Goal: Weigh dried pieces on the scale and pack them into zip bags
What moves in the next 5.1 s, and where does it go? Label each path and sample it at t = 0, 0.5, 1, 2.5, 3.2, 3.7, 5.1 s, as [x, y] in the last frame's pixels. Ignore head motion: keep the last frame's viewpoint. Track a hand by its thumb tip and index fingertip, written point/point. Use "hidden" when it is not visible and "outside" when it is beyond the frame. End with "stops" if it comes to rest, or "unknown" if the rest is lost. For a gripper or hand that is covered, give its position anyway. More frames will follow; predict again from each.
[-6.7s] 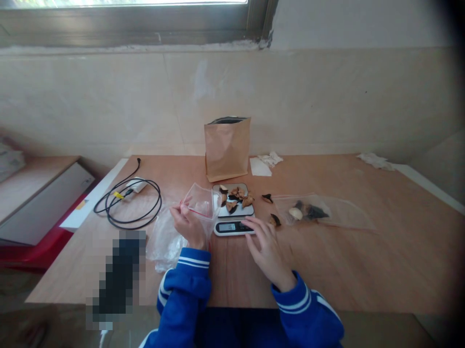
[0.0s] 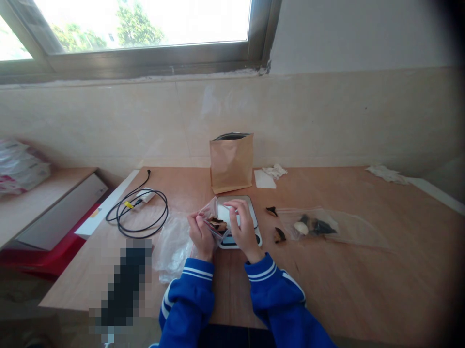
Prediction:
clear zip bag with red seal: [212, 220] [201, 221] [206, 215] [236, 222] [228, 224] [232, 225] [233, 219]
batch of dried peel pieces: [217, 225] [206, 225] [216, 219] [247, 228] [234, 230] [236, 232] [240, 220]
left hand: [197, 217]/[201, 216] [180, 223]/[183, 219] unknown
right hand: [233, 210]/[224, 205] [218, 224]/[225, 209] [224, 224]/[219, 210] [261, 217]/[258, 201] [253, 212]/[243, 208] [259, 209]/[249, 217] [259, 207]/[255, 206]

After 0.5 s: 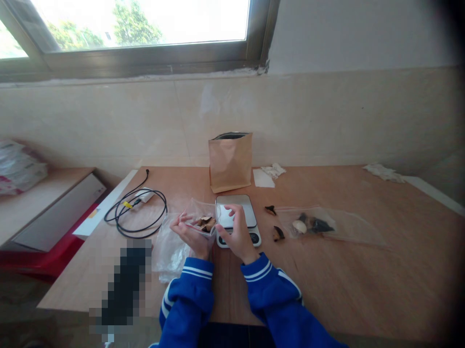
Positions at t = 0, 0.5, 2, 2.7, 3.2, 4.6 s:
clear zip bag with red seal: [201, 220] [206, 214] [236, 221] [228, 224] [232, 225] [232, 218]
batch of dried peel pieces: [206, 224] [215, 218] [246, 227] [233, 229] [235, 231] [240, 220]
right hand: [218, 224]/[225, 209] [224, 223]/[218, 209] [260, 216]/[257, 200] [252, 211]/[242, 207] [258, 208]/[248, 216] [259, 206]/[255, 205]

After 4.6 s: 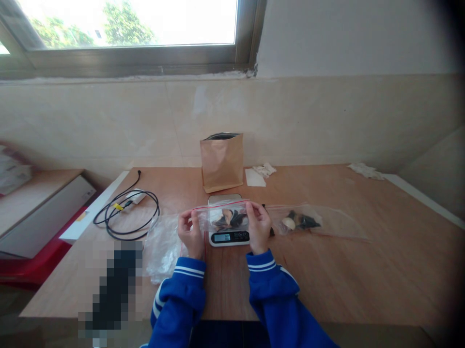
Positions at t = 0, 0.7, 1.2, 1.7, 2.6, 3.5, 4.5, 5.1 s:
left hand: [194, 213]/[195, 214] [201, 210]/[202, 212] [199, 211]/[199, 213] [203, 213]/[201, 213] [200, 214]/[200, 215] [205, 214]/[204, 214] stops
right hand: [249, 204]/[246, 204] [242, 206]/[244, 202] [241, 206]/[240, 206] [245, 206]/[242, 207] [236, 208]/[235, 212] [235, 210]/[235, 211] [231, 211]/[232, 209] [231, 211]/[231, 211]

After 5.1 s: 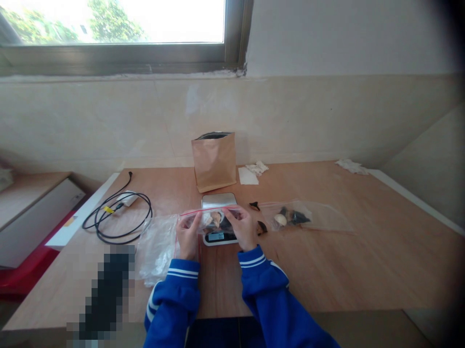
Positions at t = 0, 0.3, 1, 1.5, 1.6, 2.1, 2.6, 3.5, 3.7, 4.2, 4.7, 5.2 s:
batch of dried peel pieces: [218, 221] [218, 222] [217, 227] [217, 226] [217, 226] [217, 227] stops
left hand: [200, 214]/[200, 213] [199, 214]/[199, 213] [205, 216]/[204, 215] [204, 216]/[203, 214] [205, 217]/[203, 214] [207, 218]/[205, 217] [205, 218]/[203, 216] [208, 219]/[207, 219] [208, 219]/[207, 219] [207, 219]/[205, 219] [208, 219]/[206, 219] [211, 220]/[210, 221]
right hand: [224, 210]/[224, 210] [223, 211]/[221, 210] [221, 213]/[219, 213] [221, 213]/[219, 214] [221, 213]/[218, 213] [221, 214]/[220, 214] [220, 214]/[219, 214] [219, 217]/[215, 215] [221, 216]/[219, 215] [220, 216]/[220, 217] [219, 217]/[217, 216] [217, 217]/[216, 219]

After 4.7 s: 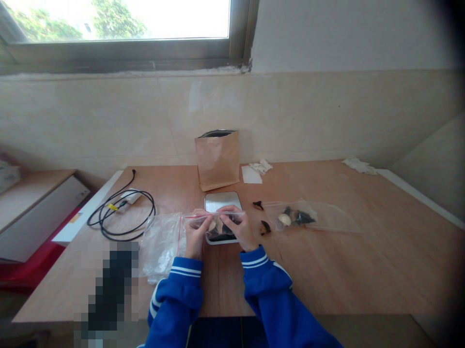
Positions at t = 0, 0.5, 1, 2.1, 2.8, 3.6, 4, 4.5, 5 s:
clear zip bag with red seal: [217, 225] [217, 226] [216, 226] [215, 228] [253, 239] [307, 227] [304, 220] [300, 218] [300, 218]
batch of dried peel pieces: [220, 228] [220, 230] [219, 230] [217, 231] [262, 245] [308, 227] [311, 223] [305, 222] [305, 222]
curved dried peel piece: [266, 227] [266, 227] [266, 227] [266, 227] [266, 227] [266, 227] [266, 227] [243, 213] [228, 205]
left hand: [211, 217]/[210, 218] [214, 218]/[213, 219] [214, 218]/[214, 219] [210, 217]/[208, 224] [213, 215]/[225, 216] [195, 211]/[199, 208] [192, 213]/[194, 211] stops
right hand: [222, 215]/[220, 214] [221, 216]/[219, 218] [220, 216]/[218, 218] [217, 217]/[217, 220] [282, 208]/[271, 219] [300, 219]/[306, 209] [276, 207]/[278, 196] [238, 217]/[236, 209] [254, 204]/[249, 198]

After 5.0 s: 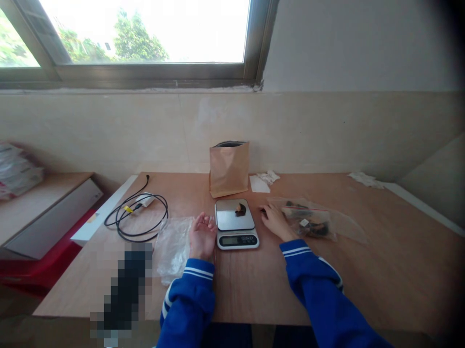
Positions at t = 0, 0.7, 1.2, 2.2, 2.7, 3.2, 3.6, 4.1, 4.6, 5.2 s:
brown paper pouch: [229, 169] [229, 169] [229, 169] [233, 185] [233, 192] [237, 191] [236, 191] [237, 188] [234, 180] [229, 174]
small dark dried peel piece: [263, 210] [229, 209] stops
handful of pale and brown dried peel: hidden hidden hidden hidden hidden hidden [237, 197] [252, 190] [247, 220] [243, 217]
left hand: [202, 216]/[204, 216] [201, 217]/[203, 217] [200, 217]/[201, 218] [208, 207]/[198, 197] [228, 198]/[231, 193] [229, 198]/[230, 187] [229, 196]/[229, 185] [230, 194]/[231, 185] [218, 172]/[217, 172] [216, 192]/[209, 180]
right hand: [263, 211]/[258, 205] [222, 194]/[216, 186] [222, 170]/[220, 169] [234, 191]/[235, 192] unknown

